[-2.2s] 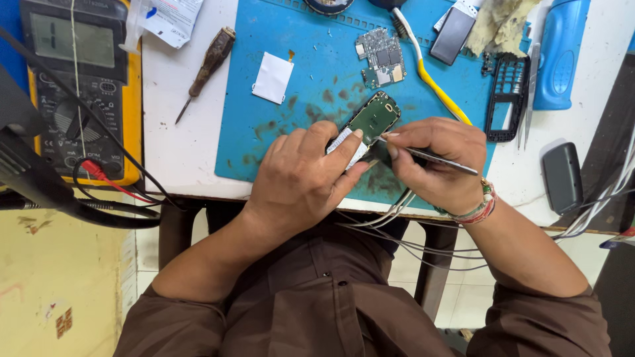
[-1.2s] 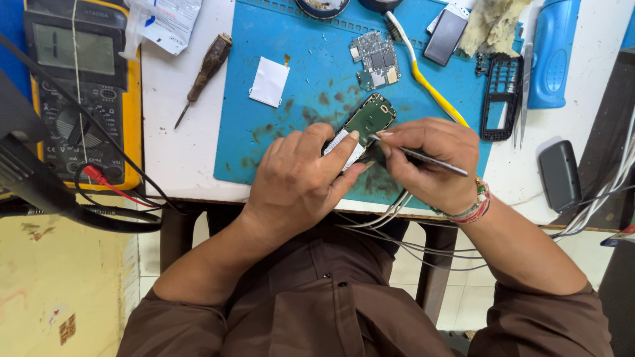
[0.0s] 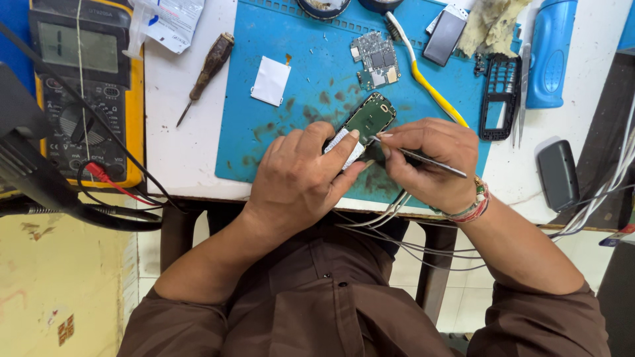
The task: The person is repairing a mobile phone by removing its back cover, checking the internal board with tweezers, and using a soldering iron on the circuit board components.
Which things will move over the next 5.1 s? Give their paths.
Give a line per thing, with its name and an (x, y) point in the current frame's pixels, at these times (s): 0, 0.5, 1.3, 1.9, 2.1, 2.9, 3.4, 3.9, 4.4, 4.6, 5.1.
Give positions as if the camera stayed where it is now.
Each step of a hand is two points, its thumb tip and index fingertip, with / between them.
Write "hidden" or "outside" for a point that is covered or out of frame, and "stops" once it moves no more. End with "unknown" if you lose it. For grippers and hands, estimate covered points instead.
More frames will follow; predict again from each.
green phone circuit board: (362, 127) (362, 127) (364, 131) (363, 130) (363, 130) (363, 128) (365, 127) (364, 128) (365, 126) (370, 122) (373, 118)
black phone housing: (369, 142) (369, 142) (370, 146) (374, 141) (374, 141) (374, 138) (376, 138) (376, 138) (376, 138) (379, 128) hidden
curved metal tweezers: (422, 158) (424, 158) (467, 121) (434, 137) (433, 141) (429, 141) (427, 145) (426, 143) (466, 119) (515, 106) (501, 55)
left hand: (358, 170)/(356, 134) (358, 171)/(354, 133) (358, 178)/(346, 138) (370, 188)/(352, 135) (369, 193)/(351, 144) (370, 184)/(358, 137) (370, 183)/(358, 137) (369, 185)/(359, 139) (373, 181)/(361, 129) (371, 180)/(370, 131) (377, 198)/(369, 130)
right hand: (390, 149)/(388, 140) (390, 150)/(391, 140) (432, 119)/(438, 103) (395, 142)/(396, 135) (394, 145)/(397, 138) (393, 146)/(397, 137) (391, 149)/(392, 139) (390, 144)/(392, 136) (427, 111)/(430, 108) (487, 101)/(474, 98) (496, 74)/(504, 49)

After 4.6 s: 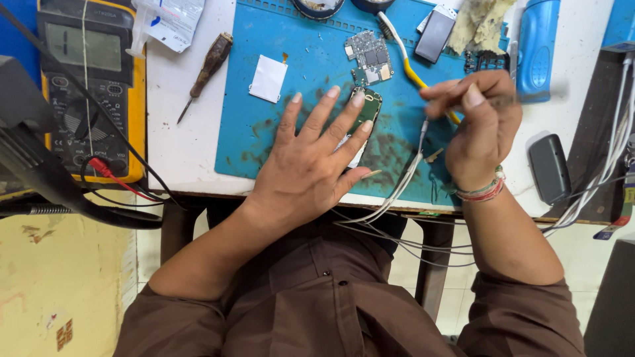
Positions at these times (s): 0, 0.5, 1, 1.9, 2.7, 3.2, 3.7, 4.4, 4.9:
green phone circuit board: (365, 117) (367, 112) (360, 117) hidden hidden hidden hidden (336, 112) (343, 116)
black phone housing: (373, 123) hidden hidden (347, 120) (328, 92) (318, 85) (323, 87) (333, 105) (342, 121)
curved metal tweezers: (501, 98) (488, 58) (490, 67) (497, 91) stops
black phone battery: (434, 36) (434, 36) (434, 49) (365, 110) (347, 101) (337, 108) (326, 107) hidden hidden
left hand: (367, 173)/(365, 126) (373, 190)/(364, 124) (347, 168)/(359, 123) (325, 116)/(348, 87) (310, 114)/(317, 76) (300, 111)/(301, 69) (306, 118)/(309, 75) (347, 126)/(347, 88) (358, 122)/(370, 111)
right hand: (474, 92)/(462, 91) (482, 69)/(487, 44) (422, 65)/(443, 27) (358, 123)/(377, 94) (368, 101)/(380, 97) (339, 144)/(351, 108) (339, 138)/(324, 113) (360, 141)/(355, 118) (418, 142)/(449, 132)

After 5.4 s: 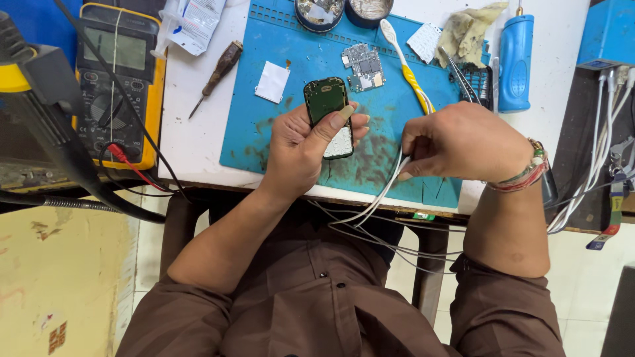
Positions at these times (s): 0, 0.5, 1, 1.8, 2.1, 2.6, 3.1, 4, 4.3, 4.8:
green phone circuit board: (329, 113) (337, 118) (352, 132) (366, 144) (370, 145) (381, 155) (379, 149) (368, 140) stops
black phone housing: (329, 118) (336, 120) (352, 128) (366, 141) (369, 143) (381, 153) (377, 146) (365, 138) stops
white USB cable: (393, 179) (386, 173) (528, 136) (497, 146) (502, 147) (509, 163) (505, 154) (488, 140) stops
thin white cable: (389, 178) (379, 163) (411, 159) (449, 187) stops
left hand: (341, 115)/(353, 108) (352, 123)/(363, 121) (368, 142)/(374, 132) (378, 155)/(381, 140) (380, 158)/(384, 140) (383, 167)/(384, 151) (387, 165)/(389, 151) (381, 152)/(383, 148) stops
right hand: (403, 176)/(409, 154) (418, 127)/(416, 119) (509, 51)/(521, 38) (419, 124)/(423, 112) (417, 123)/(425, 116) (427, 145)/(428, 133) (416, 148)/(419, 125) (380, 147)/(381, 139) stops

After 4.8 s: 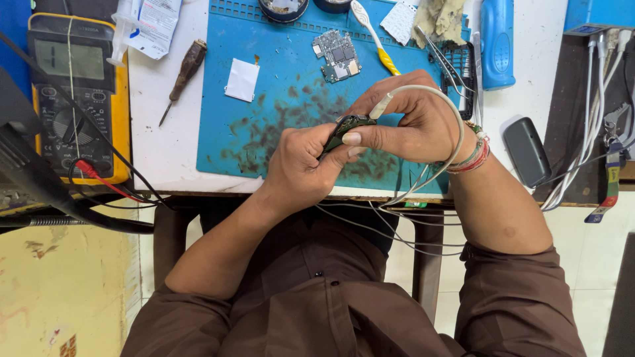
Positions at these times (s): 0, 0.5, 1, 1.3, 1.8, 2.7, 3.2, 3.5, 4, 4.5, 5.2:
right hand: (355, 138)/(353, 131) (354, 138)/(352, 131) (354, 139)/(352, 130) (353, 138)/(352, 131) (352, 137)/(354, 133) (356, 125)/(362, 129) (355, 129)/(366, 137) (355, 129)/(363, 135) (356, 130)/(363, 136) (366, 146)/(360, 123) (363, 124)/(366, 126)

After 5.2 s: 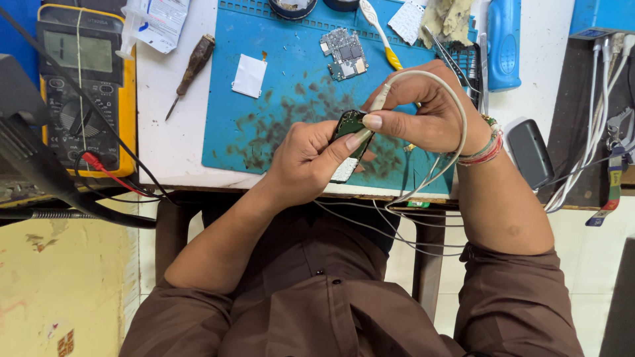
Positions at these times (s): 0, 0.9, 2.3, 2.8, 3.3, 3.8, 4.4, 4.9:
green phone circuit board: (349, 139) (346, 138) (320, 124) (307, 102) (301, 104) (298, 114) (302, 115) (304, 113)
black phone housing: (342, 133) (338, 134) (320, 127) (307, 105) (301, 107) (298, 117) (301, 117) (304, 115)
curved metal tweezers: (455, 66) (455, 66) (455, 66) (455, 66) (434, 39) (391, 65) (420, 103) (382, 121)
white USB cable: (463, 119) (462, 118) (440, 115) (433, 78) stops
left hand: (358, 139)/(368, 144) (359, 143)/(364, 150) (330, 109)/(347, 108) (275, 90)/(320, 69) (265, 88)/(326, 73) (257, 90)/(328, 84) (261, 94)/(331, 84) (268, 93)/(329, 79)
right hand: (370, 121)/(373, 123) (369, 123)/(378, 127) (443, 32)/(444, 18) (355, 106)/(355, 98) (440, 47)/(450, 40) (381, 64)/(385, 51) (391, 97)/(396, 87) (350, 119)/(358, 105)

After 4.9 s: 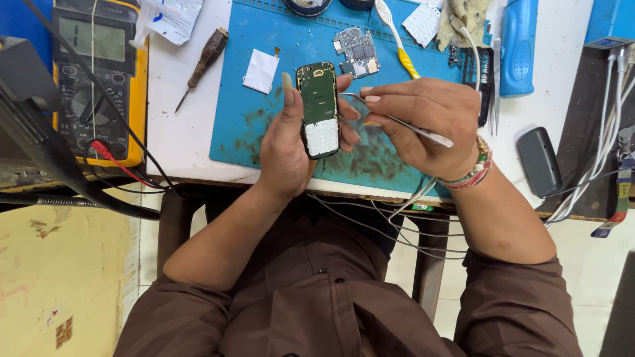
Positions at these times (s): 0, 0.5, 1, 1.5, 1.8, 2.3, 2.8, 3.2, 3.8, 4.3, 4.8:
green phone circuit board: (319, 110) (329, 111) (318, 112) (334, 117) (342, 118) (370, 114) (374, 118) (375, 121) (353, 111) (345, 108) (342, 108)
black phone housing: (319, 112) (328, 112) (319, 114) (322, 89) (325, 90) (298, 102) (318, 103) (336, 100) (370, 95) stops
curved metal tweezers: (399, 120) (388, 133) (399, 92) (436, 69) (386, 93) (392, 183) (388, 194) (387, 198) (389, 175) (421, 122) (409, 129)
left hand: (285, 88)/(344, 78) (305, 97)/(348, 76) (288, 82)/(352, 86) (316, 115)/(335, 85) (319, 112)/(333, 83) (271, 97)/(308, 64) (331, 113)/(318, 71) (387, 163)/(346, 60) (336, 137)/(338, 151) (336, 135)/(334, 152) (339, 135)/(329, 155)
right hand: (365, 118)/(374, 104) (377, 119)/(366, 104) (380, 100)/(372, 91) (413, 77)/(396, 76) (353, 118)/(362, 107) (378, 148)/(377, 153) (383, 158)/(376, 160) (385, 157)/(377, 164) (388, 133)/(381, 135) (383, 115)/(371, 110) (380, 150)/(365, 146)

